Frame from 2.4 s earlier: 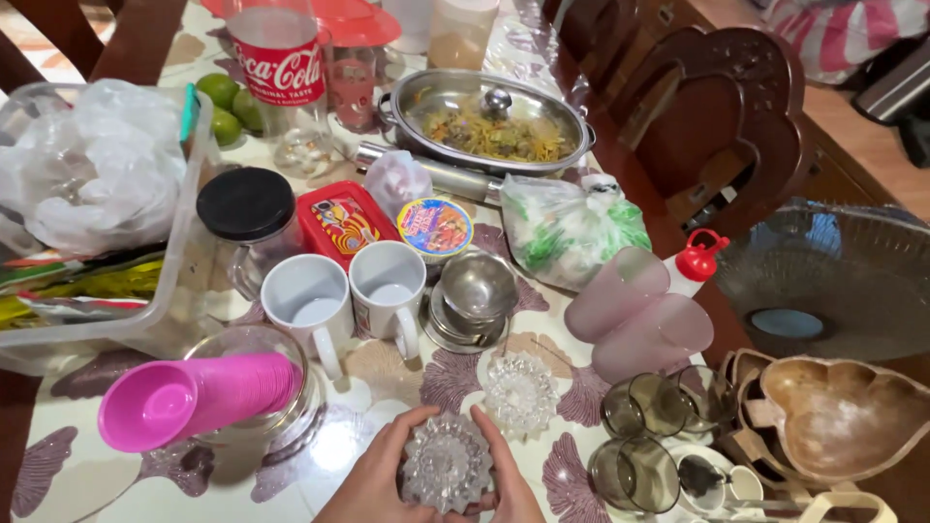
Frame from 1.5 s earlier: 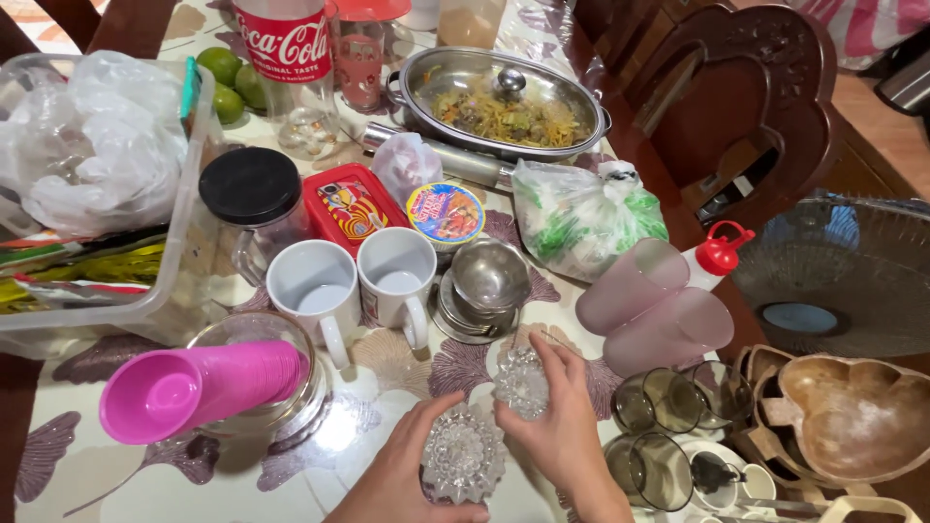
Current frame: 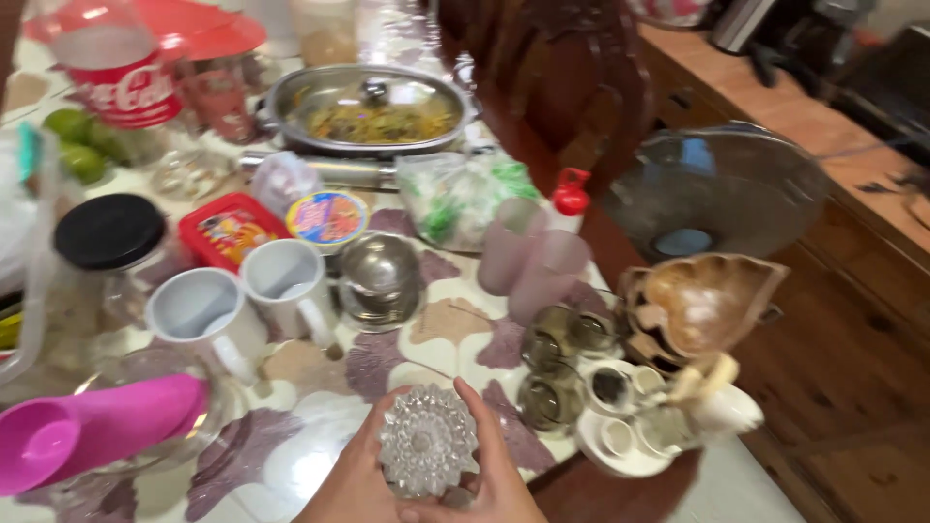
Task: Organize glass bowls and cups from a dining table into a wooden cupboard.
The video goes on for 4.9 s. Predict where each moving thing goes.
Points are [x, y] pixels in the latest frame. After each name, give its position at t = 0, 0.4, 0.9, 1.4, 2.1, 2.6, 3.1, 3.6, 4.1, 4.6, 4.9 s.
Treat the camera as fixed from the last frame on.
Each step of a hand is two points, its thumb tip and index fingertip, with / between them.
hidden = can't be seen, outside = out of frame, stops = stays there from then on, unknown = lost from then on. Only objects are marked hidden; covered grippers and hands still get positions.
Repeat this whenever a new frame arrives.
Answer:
clear cut-glass bowl: [429, 452] [615, 514] outside outside hidden hidden hidden hidden hidden outside outside
clear cut-glass bowl: [429, 437] [604, 489] outside outside hidden hidden hidden hidden hidden outside outside
left hand: [442, 490]/[420, 386] outside/[620, 436] outside outside unknown
right hand: [413, 508]/[460, 380] outside/[656, 436] outside outside unknown

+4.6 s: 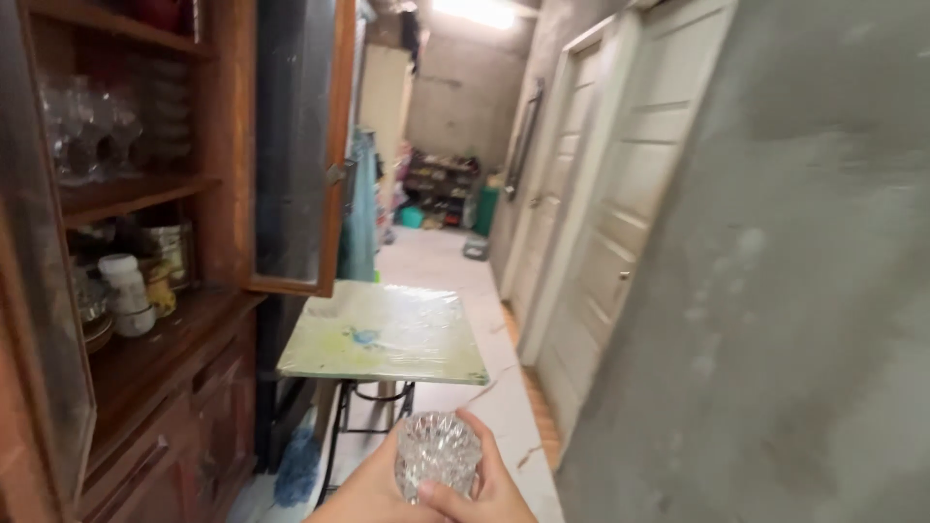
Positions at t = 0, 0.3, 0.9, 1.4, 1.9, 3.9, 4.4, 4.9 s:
clear cut-glass bowl: [437, 465] [415, 389] [393, 331] [391, 331] [384, 357] hidden hidden hidden
clear cut-glass bowl: [439, 450] [416, 377] [394, 321] [391, 322] [382, 348] [129, 167] [134, 95] [138, 11]
left hand: [439, 508]/[444, 416] [423, 417]/[414, 358] [402, 345]/[391, 312] [401, 338]/[387, 316] [394, 362]/[379, 340] [170, 169]/[136, 150] [147, 125]/[134, 110] [155, 26]/[138, 13]
right hand: [428, 484]/[457, 411] [408, 404]/[426, 356] [390, 340]/[401, 315] [390, 337]/[392, 314] [386, 361]/[386, 337] [143, 187]/[135, 169] unknown

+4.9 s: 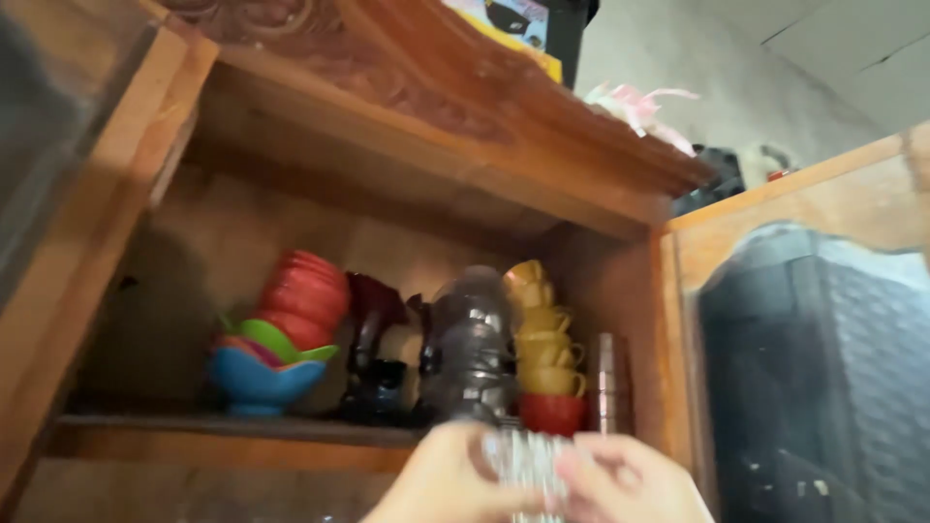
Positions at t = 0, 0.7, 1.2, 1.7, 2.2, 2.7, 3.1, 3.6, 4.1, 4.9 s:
clear cut-glass bowl: [526, 468] [546, 421] [556, 421] [567, 415] stops
left hand: [534, 494]/[527, 471] [560, 436]/[522, 395] [566, 443]/[518, 399] [643, 484]/[573, 401] outside unknown
right hand: [580, 435]/[573, 431] [577, 401]/[564, 401] [598, 396]/[585, 402] [684, 415]/[662, 420] outside unknown

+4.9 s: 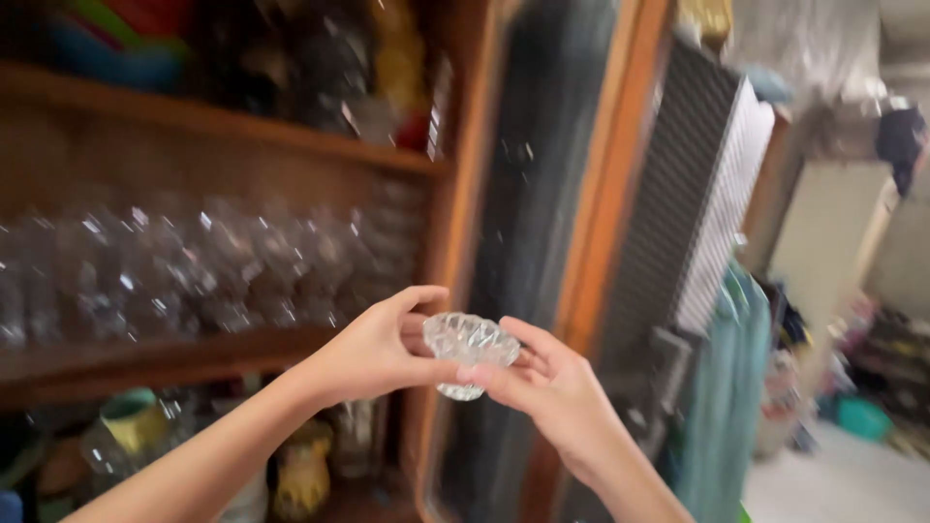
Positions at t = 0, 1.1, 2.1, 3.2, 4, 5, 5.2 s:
clear cut-glass bowl: [469, 350] [394, 80] [401, 96] [397, 84] [391, 94] hidden hidden
clear cut-glass bowl: [369, 121] [369, 121] [385, 121] [392, 117] [387, 122] hidden hidden
left hand: [459, 374]/[444, 295] [404, 82]/[395, 61] [399, 98]/[391, 81] [390, 84]/[384, 59] [353, 57]/[324, 37] unknown
right hand: [488, 369]/[504, 327] [418, 65]/[425, 65] [420, 98]/[443, 95] [395, 129]/[407, 127] [402, 89]/[440, 100] outside unknown

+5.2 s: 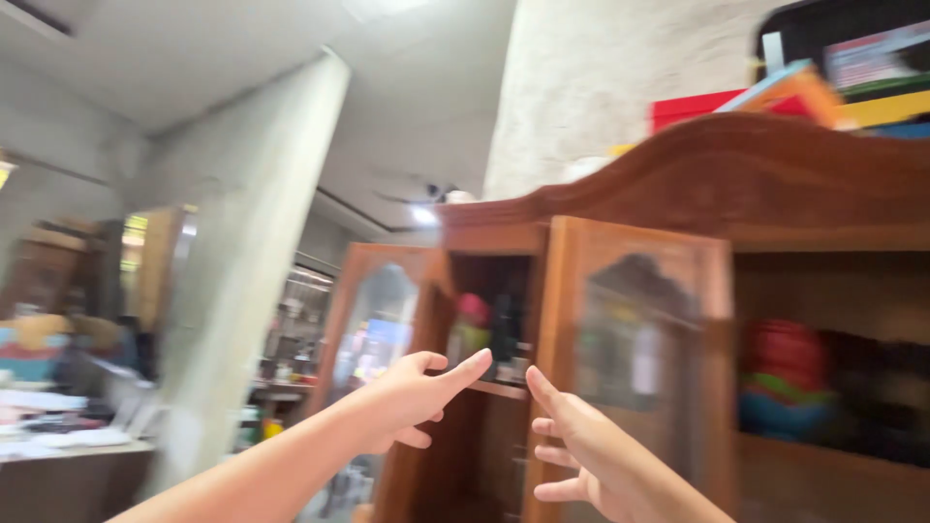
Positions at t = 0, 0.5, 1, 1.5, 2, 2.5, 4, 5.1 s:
left hand: [486, 356]/[439, 368] [229, 345]/[226, 367] [161, 353]/[162, 374] [195, 382]/[193, 396] [249, 388]/[250, 401] [298, 395]/[299, 406] [370, 402]/[372, 410] [411, 442]/[415, 444]
right hand: [532, 370]/[545, 397] [290, 353]/[301, 378] [228, 365]/[246, 389] [237, 388]/[253, 408] [289, 402]/[303, 419] [325, 404]/[333, 416] [383, 408]/[389, 410] [420, 439]/[427, 442]

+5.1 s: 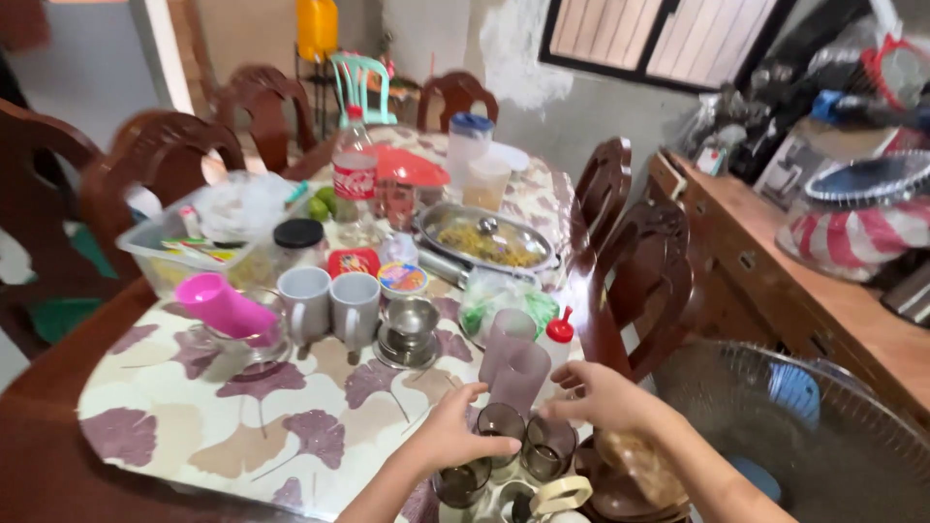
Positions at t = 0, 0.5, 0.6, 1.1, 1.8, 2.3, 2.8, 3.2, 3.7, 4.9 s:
smoky drinking glass: [498, 434] [499, 447] [496, 452] [459, 425] [398, 434] [387, 423] [386, 427] [388, 424] [391, 418] outside
smoky drinking glass: [548, 446] [538, 462] [536, 464] [535, 413] [391, 403] [392, 405] [390, 412] [395, 406] [396, 402] hidden
smoky drinking glass: [461, 481] [461, 481] [461, 481] [461, 481] [461, 481] [441, 475] [437, 426] [358, 347] [402, 386] hidden
left hand: [512, 444]/[482, 383] [502, 487]/[488, 424] [500, 492]/[486, 426] [463, 469]/[455, 399] [410, 475]/[412, 407] [411, 460]/[400, 392] [415, 460]/[389, 387] [412, 458]/[390, 384] [418, 465]/[396, 388] unknown
right hand: [547, 411]/[553, 379] [530, 485]/[548, 432] [530, 485]/[546, 430] [525, 442]/[542, 380] [390, 447]/[401, 368] [415, 510]/[467, 396] [414, 455]/[473, 379] [346, 388]/[396, 308] [352, 420]/[444, 359] unknown

